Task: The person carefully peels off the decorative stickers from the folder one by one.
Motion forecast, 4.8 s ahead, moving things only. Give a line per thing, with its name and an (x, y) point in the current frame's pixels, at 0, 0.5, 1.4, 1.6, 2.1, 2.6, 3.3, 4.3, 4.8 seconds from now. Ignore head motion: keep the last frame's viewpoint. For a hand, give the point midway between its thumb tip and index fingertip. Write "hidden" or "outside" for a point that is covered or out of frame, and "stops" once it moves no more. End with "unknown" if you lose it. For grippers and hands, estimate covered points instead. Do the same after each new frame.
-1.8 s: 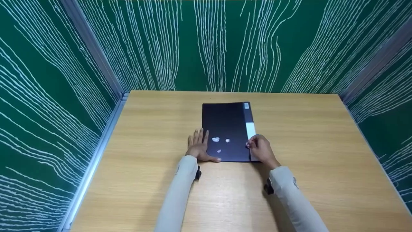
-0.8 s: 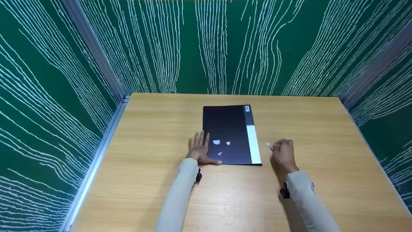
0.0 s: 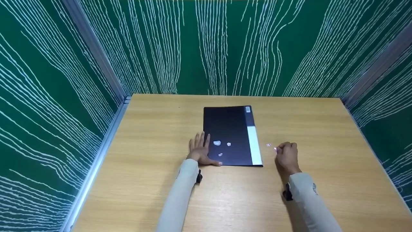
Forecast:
right hand: (288, 147) (287, 147) (275, 139) (267, 139) (252, 142) (245, 142) (241, 143) (238, 142) (238, 142)

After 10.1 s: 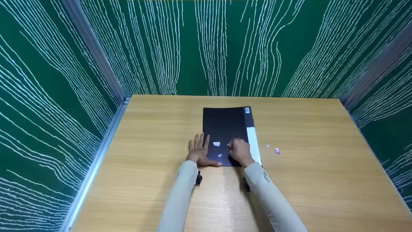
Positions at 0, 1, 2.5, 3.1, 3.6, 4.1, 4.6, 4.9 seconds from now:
small pale pink sticker: (228, 145) (228, 145) (229, 144) (229, 144) (229, 144) (231, 143) (242, 143) (252, 141)
right hand: (238, 146) (240, 147) (241, 146) (241, 146) (241, 146) (243, 145) (254, 143) (265, 143)

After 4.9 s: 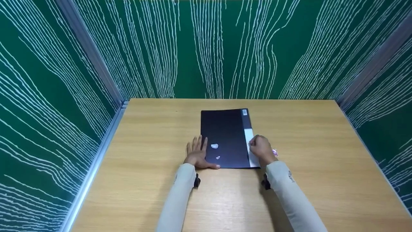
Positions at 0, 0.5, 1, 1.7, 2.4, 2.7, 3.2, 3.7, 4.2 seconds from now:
small pale pink sticker: (249, 143) (264, 143) (271, 144) stops
right hand: (262, 145) (275, 145) (283, 146) (284, 148) (277, 141) (269, 138) (250, 140) (237, 144) (227, 146)

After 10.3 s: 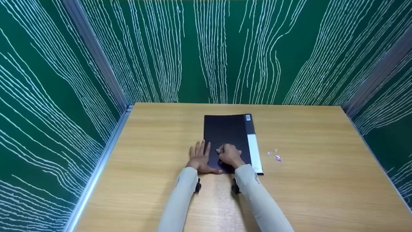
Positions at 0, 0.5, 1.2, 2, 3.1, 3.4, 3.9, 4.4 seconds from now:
larger rounded white sticker: (218, 150) (218, 150) (218, 150) (218, 150) (218, 150) (219, 149) (220, 149) (228, 148)
right hand: (228, 153) (229, 152) (228, 152) (229, 152) (229, 151) (230, 151) (233, 152) (241, 149)

